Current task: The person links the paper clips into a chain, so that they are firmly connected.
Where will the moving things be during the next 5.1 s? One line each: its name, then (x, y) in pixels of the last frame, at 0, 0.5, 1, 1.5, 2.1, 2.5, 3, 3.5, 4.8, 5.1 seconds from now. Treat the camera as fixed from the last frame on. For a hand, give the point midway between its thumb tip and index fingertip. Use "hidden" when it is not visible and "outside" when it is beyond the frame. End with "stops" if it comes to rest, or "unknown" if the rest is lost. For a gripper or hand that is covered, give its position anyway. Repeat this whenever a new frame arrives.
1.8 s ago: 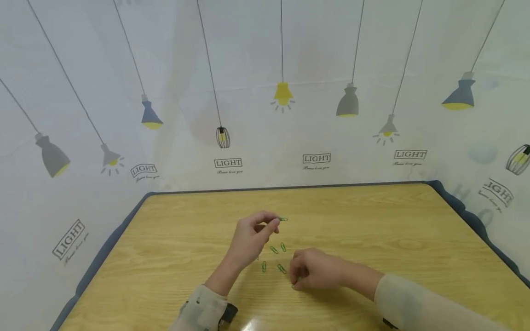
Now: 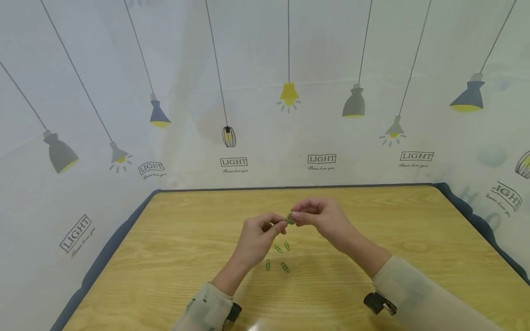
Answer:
green paper clip chain: (288, 222) (290, 222) (289, 222) (289, 221) (283, 232) (279, 247) (268, 248) (259, 248) stops
green paper clip: (291, 218) (291, 218) (291, 218) (292, 217) (293, 214) (291, 213) (286, 211) (277, 210) (273, 217) (275, 217)
left hand: (287, 221) (289, 220) (289, 220) (287, 219) (291, 218) (292, 217) (285, 213) (276, 211) (272, 218) (274, 218)
right hand: (291, 211) (292, 211) (292, 212) (295, 211) (295, 209) (292, 210) (291, 210) (290, 229) (287, 243) (288, 240)

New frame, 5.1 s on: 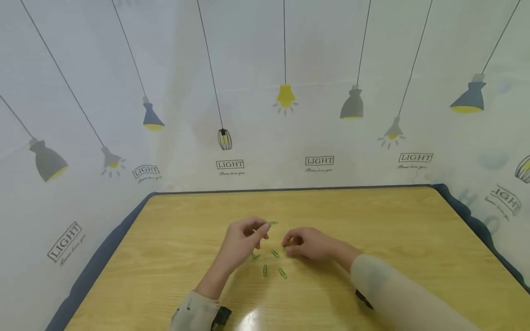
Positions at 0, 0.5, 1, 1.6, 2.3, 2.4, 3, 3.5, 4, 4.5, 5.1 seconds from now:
green paper clip chain: (254, 255) (251, 255) (252, 254) (269, 223) (262, 229) (262, 229) (263, 230) (253, 262) (256, 259) (250, 261) (247, 260)
green paper clip: (272, 223) (270, 222) (271, 221) (272, 220) (265, 226) (264, 227) (266, 228) (263, 232) hidden hidden hidden
green paper clip: (285, 249) (288, 229) (279, 215) (278, 222) (267, 226) (267, 226) (271, 225) (267, 228) (263, 233) (258, 230) (254, 228)
left hand: (271, 224) (268, 223) (269, 222) (271, 223) (264, 227) (264, 228) (265, 229) (268, 237) (265, 231) (257, 229) (254, 227)
right hand: (285, 245) (288, 223) (282, 212) (283, 220) (272, 223) (271, 223) (277, 221) (272, 224) (268, 229) (271, 239) (279, 264)

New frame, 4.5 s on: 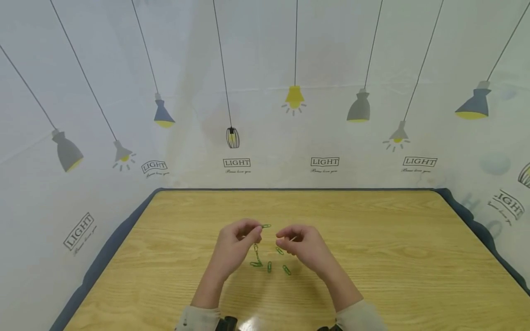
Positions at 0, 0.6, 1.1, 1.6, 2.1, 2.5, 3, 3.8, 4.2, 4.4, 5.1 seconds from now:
green paper clip: (287, 269) (287, 269) (287, 269) (290, 272) (287, 243) (278, 225) (275, 230) (275, 232) (276, 233) (278, 233) (271, 235)
left hand: (264, 225) (261, 224) (262, 224) (262, 224) (266, 226) (269, 228) (270, 228) (270, 229) (269, 230) (266, 229) (271, 235)
right hand: (277, 236) (283, 260) (286, 265) (290, 268) (287, 240) (282, 223) (278, 227) (279, 228) (280, 230) (281, 230) (275, 231)

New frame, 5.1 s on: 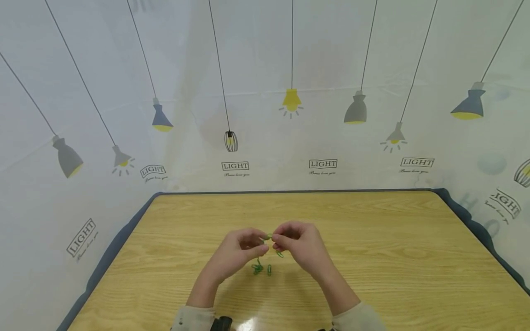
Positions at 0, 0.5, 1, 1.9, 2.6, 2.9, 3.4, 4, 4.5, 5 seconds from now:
green paper clip: (279, 254) (279, 254) (279, 254) (279, 254) (278, 252) (278, 252) (281, 251) (284, 218) (277, 229) (278, 229)
right hand: (274, 234) (273, 236) (273, 235) (278, 243) (278, 248) (278, 248) (281, 247) (287, 217) (279, 225) (280, 226)

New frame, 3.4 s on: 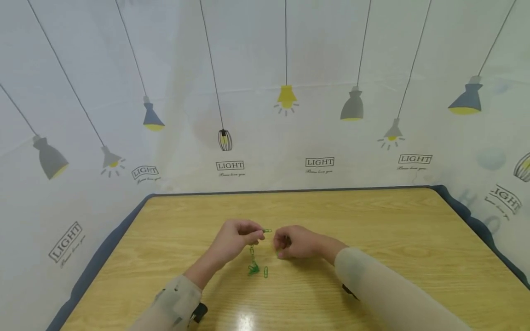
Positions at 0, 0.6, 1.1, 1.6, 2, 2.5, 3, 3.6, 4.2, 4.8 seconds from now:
green paper clip: (277, 252) (279, 218) (272, 230) stops
right hand: (278, 248) (283, 216) (275, 226) (276, 226) (277, 224) (277, 224) (271, 226) (270, 227) (272, 228) (275, 231)

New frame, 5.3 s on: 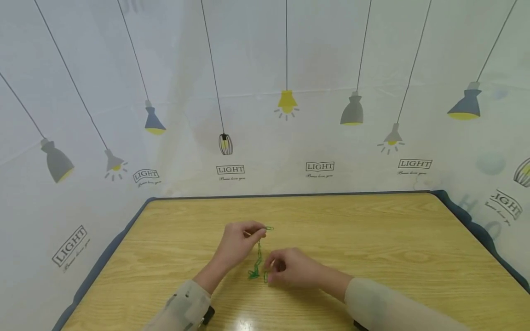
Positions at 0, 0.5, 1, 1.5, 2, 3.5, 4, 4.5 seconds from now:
green paper clip: (266, 277) (266, 277) (266, 277) (267, 281) hidden (281, 224) (275, 227) (275, 230)
right hand: (267, 270) (266, 272) (266, 273) (270, 275) (288, 246) (284, 222) (279, 224) (278, 227)

